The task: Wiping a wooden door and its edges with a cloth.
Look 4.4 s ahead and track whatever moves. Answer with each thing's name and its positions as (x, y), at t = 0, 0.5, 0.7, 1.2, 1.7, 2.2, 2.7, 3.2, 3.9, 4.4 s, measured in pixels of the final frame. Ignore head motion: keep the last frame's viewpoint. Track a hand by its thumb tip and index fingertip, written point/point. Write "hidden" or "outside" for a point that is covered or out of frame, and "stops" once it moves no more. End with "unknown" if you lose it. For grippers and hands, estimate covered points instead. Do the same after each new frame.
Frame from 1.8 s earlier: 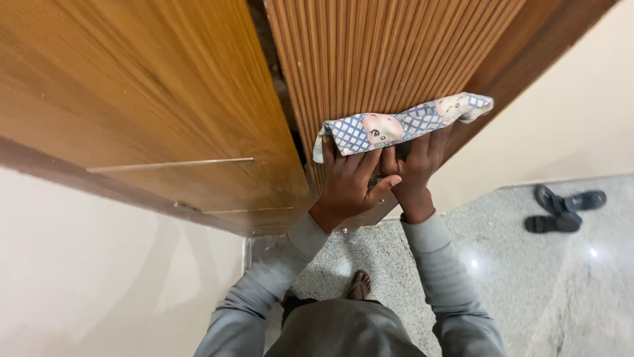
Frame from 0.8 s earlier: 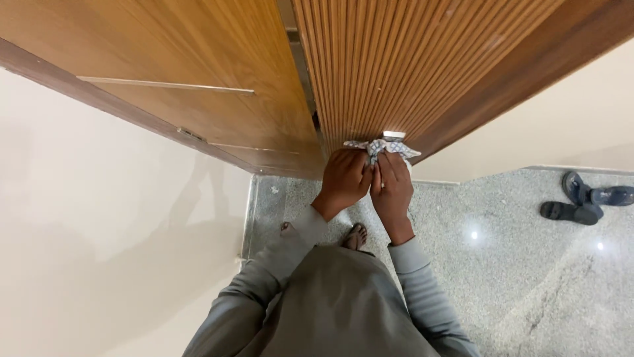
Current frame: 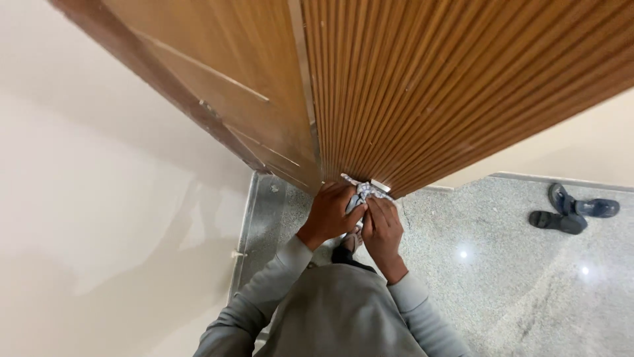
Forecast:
blue checked patterned cloth: (367, 191) (302, 215) (241, 229) (145, 289) (74, 342) (78, 285) (102, 240) (107, 224) (35, 243) outside
wooden door with ribbed panel: (386, 104) (341, 100) (259, 95) (70, 168) (10, 214) (96, 41) stops
left hand: (363, 205)/(354, 196) (296, 223)/(295, 211) (232, 229)/(232, 230) (118, 309)/(123, 293) (66, 349)/(62, 336) (38, 327)/(43, 308) (63, 270)/(53, 251) (66, 275)/(52, 258) outside outside
right hand: (367, 208)/(368, 198) (315, 239)/(312, 231) (258, 252)/(253, 244) (174, 297)/(164, 291) (110, 339)/(96, 338) (105, 269)/(97, 256) (118, 208)/(105, 202) (139, 177)/(132, 173) (66, 180)/(65, 186) outside

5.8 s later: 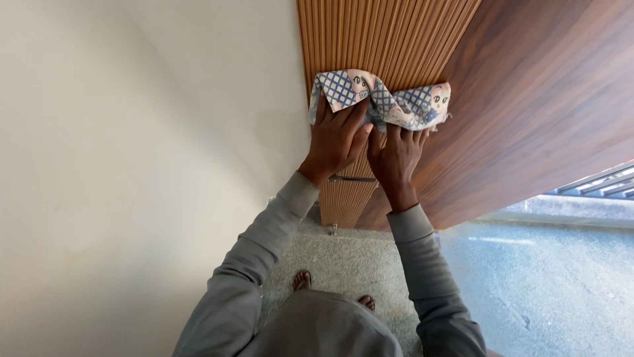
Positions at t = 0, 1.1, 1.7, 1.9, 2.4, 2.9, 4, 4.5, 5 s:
blue checked patterned cloth: (380, 102) (365, 208) (452, 244) (461, 257) (470, 263) (390, 171) (380, 179) (371, 193) (388, 205)
left hand: (369, 127)/(366, 97) (357, 222)/(356, 201) (412, 267)/(415, 225) (442, 281)/(450, 238) (442, 267)/(450, 236) (366, 189)/(354, 161) (349, 183)/(331, 158) (351, 220)/(337, 197) (370, 229)/(355, 195)
right hand: (373, 128)/(394, 105) (363, 218)/(370, 210) (472, 255)/(495, 263) (482, 272)/(514, 284) (494, 284)/(534, 294) (385, 182)/(442, 172) (362, 181)/(409, 179) (362, 193)/(421, 191) (374, 206)/(437, 207)

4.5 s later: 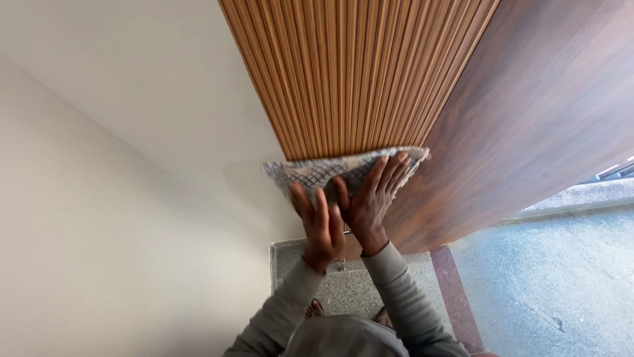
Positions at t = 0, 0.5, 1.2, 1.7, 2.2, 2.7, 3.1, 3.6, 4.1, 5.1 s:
blue checked patterned cloth: (345, 173) (366, 183) (377, 159) (384, 155) (330, 181) (292, 186) (287, 189) (291, 188) (301, 162) (285, 152)
left hand: (334, 203)/(314, 184) (356, 210)/(334, 183) (377, 194)/(346, 165) (392, 198)/(368, 167) (334, 211)/(311, 180) (274, 204)/(255, 184) (266, 200)/(259, 189) (271, 202)/(263, 186) (269, 191)/(253, 157) (264, 162)/(225, 166)
right hand: (338, 177)/(387, 157) (353, 187)/(406, 169) (376, 164)/(423, 137) (381, 157)/(426, 131) (329, 185)/(361, 166) (281, 193)/(319, 168) (278, 196)/(301, 170) (284, 194)/(305, 169) (285, 185)/(314, 149) (288, 151)/(321, 118)

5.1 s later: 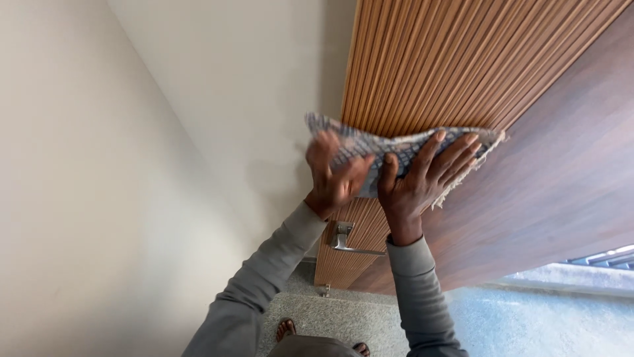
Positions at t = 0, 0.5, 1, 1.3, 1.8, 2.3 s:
blue checked patterned cloth: (398, 152) (402, 136) (422, 104) (418, 126) (428, 130) (347, 166)
left hand: (371, 155)/(352, 146) (372, 163)/(359, 130) (402, 137)/(384, 99) (405, 146)/(395, 119) (415, 158)/(419, 127) (328, 174)/(321, 154)
right hand: (394, 152)/(443, 130) (396, 148)/(441, 122) (425, 123)/(484, 93) (427, 125)/(474, 94) (437, 139)/(483, 122) (342, 172)/(369, 149)

